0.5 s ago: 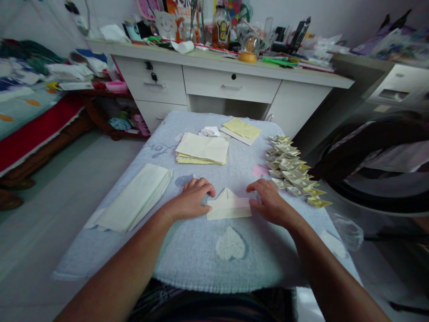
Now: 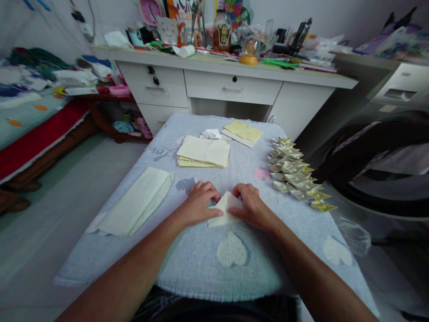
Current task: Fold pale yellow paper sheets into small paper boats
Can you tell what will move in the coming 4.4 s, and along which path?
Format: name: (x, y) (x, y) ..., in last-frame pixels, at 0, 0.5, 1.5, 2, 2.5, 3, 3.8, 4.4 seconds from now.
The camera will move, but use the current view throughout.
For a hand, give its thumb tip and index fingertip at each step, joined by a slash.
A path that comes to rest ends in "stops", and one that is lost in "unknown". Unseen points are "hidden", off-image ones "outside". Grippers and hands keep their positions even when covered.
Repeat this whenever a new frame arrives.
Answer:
pale yellow folded paper sheet: (225, 210) (228, 201) (226, 183) (247, 184) (229, 194) (226, 193) (227, 190) (226, 189)
left hand: (221, 213)/(218, 204) (224, 200)/(220, 200) (221, 191)/(219, 180) (229, 200)/(222, 184) (216, 201)/(224, 200) (216, 205)/(218, 203) (215, 195)/(212, 200) (213, 196)/(210, 200)
right hand: (231, 209)/(234, 198) (230, 200)/(232, 199) (236, 197)/(233, 190) (243, 187)/(244, 186) (242, 198)/(235, 195) (242, 199)/(232, 195) (241, 186)/(242, 189) (241, 186)/(243, 189)

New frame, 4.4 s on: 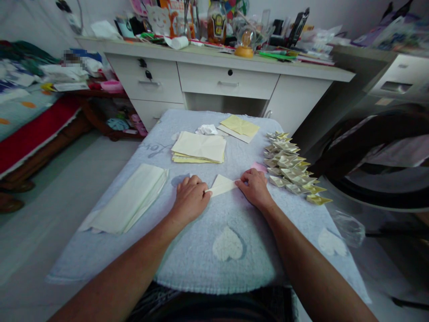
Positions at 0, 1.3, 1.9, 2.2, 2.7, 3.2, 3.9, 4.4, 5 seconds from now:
left hand: (209, 192)/(205, 196) (216, 193)/(213, 193) (208, 195)/(207, 194) (207, 195)/(207, 194) (207, 195)/(207, 194) (207, 195)/(207, 194) (210, 196)/(209, 191) (212, 195)/(213, 183) (214, 185)/(209, 170)
right hand: (237, 181)/(240, 184) (223, 190)/(224, 189) (217, 192)/(226, 183) (234, 187)/(238, 177) (245, 183)/(244, 177) (234, 162)/(235, 160) (229, 194)/(223, 185) (225, 187)/(225, 188) (221, 185)/(224, 189)

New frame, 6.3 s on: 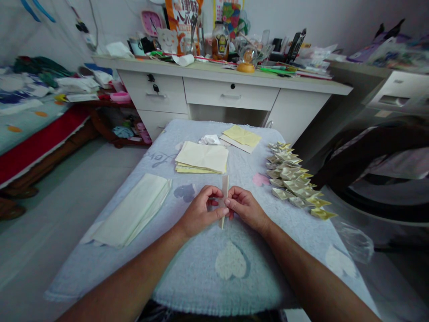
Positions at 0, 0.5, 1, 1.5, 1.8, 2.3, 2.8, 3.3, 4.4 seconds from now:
pale yellow folded paper sheet: (224, 200) (226, 201) (225, 201) (224, 204) (224, 206) (226, 208) (223, 212) (225, 212) (221, 206)
left hand: (227, 209)/(223, 198) (223, 207)/(220, 191) (219, 209)/(219, 185) (221, 208)/(222, 186) (223, 205)/(222, 191) (216, 199)/(221, 185) (218, 195)/(216, 200) (223, 198)/(220, 201) (217, 194)/(214, 199)
right hand: (225, 201)/(230, 204) (226, 199)/(227, 196) (231, 202)/(229, 197) (229, 206)/(226, 197) (229, 204)/(223, 196) (230, 205)/(223, 196) (228, 209)/(225, 202) (229, 205)/(227, 205) (227, 198)/(229, 204)

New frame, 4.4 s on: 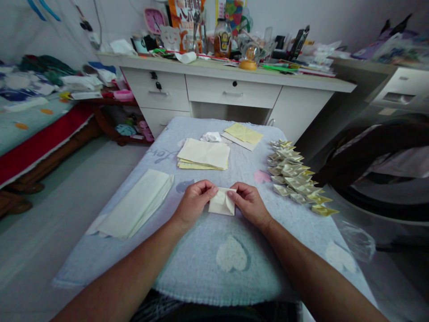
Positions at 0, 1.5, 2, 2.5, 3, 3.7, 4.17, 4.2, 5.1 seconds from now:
left hand: (219, 189)/(216, 195) (223, 195)/(219, 193) (224, 195)/(221, 190) (224, 193)/(219, 196) (222, 192)/(217, 197) (221, 193)/(218, 196) (221, 193)/(219, 197) (221, 193)/(219, 197) (223, 202)/(227, 203)
right hand: (229, 193)/(231, 199) (230, 194)/(231, 192) (223, 203)/(226, 194) (228, 200)/(229, 199) (228, 200)/(229, 202) (225, 204)/(222, 204) (228, 196)/(229, 193) (228, 196)/(229, 192) (233, 190)/(224, 188)

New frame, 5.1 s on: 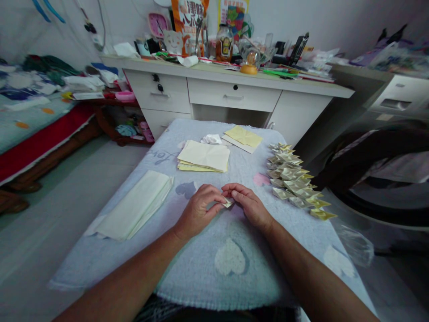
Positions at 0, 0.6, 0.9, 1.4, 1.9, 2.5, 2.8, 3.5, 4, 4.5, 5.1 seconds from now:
pale yellow folded paper sheet: (227, 202) (229, 204) (229, 206) (225, 200) (228, 211) (222, 201) (218, 200) (224, 208) (226, 209) (230, 205) (228, 203)
left hand: (222, 204)/(226, 205) (221, 206)/(230, 205) (221, 207)/(230, 209) (223, 209)/(229, 213) (222, 211)/(230, 213) (221, 203)/(221, 202) (221, 200)/(217, 190) (225, 201)/(222, 204) (224, 202)/(222, 206) (225, 202)/(220, 207) (221, 197)/(219, 197)
right hand: (232, 193)/(224, 190) (233, 199)/(231, 197) (234, 203)/(232, 201) (236, 207)/(235, 207) (233, 206)/(233, 204) (230, 206)/(227, 198) (227, 202)/(227, 204) (227, 199)/(228, 204) (228, 197)/(230, 201) (232, 193)/(235, 197) (231, 194)/(234, 198)

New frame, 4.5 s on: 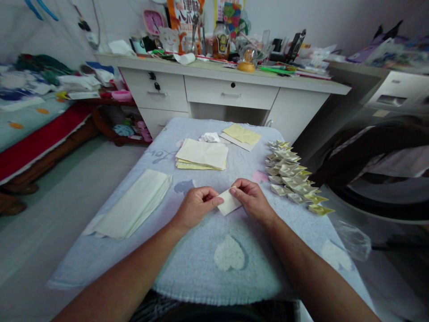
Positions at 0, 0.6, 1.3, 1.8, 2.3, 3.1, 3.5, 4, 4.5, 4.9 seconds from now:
pale yellow folded paper sheet: (229, 202) (227, 200) (221, 202) (216, 197) (224, 197) (230, 201) (230, 204) stops
left hand: (224, 199)/(219, 204) (220, 194)/(218, 194) (221, 195)/(219, 194) (212, 186)/(209, 190) (223, 202)/(225, 204) (233, 218)/(231, 219) (229, 216)/(230, 216) (228, 216)/(230, 217) (229, 216)/(230, 218) (222, 217)/(232, 204)
right hand: (231, 190)/(234, 194) (230, 190)/(233, 195) (223, 197)/(226, 203) (230, 191)/(233, 198) (235, 185)/(234, 182) (228, 198)/(233, 183) (225, 194)/(234, 182) (229, 188)/(235, 181) (228, 192)/(235, 181) (235, 189)/(237, 184)

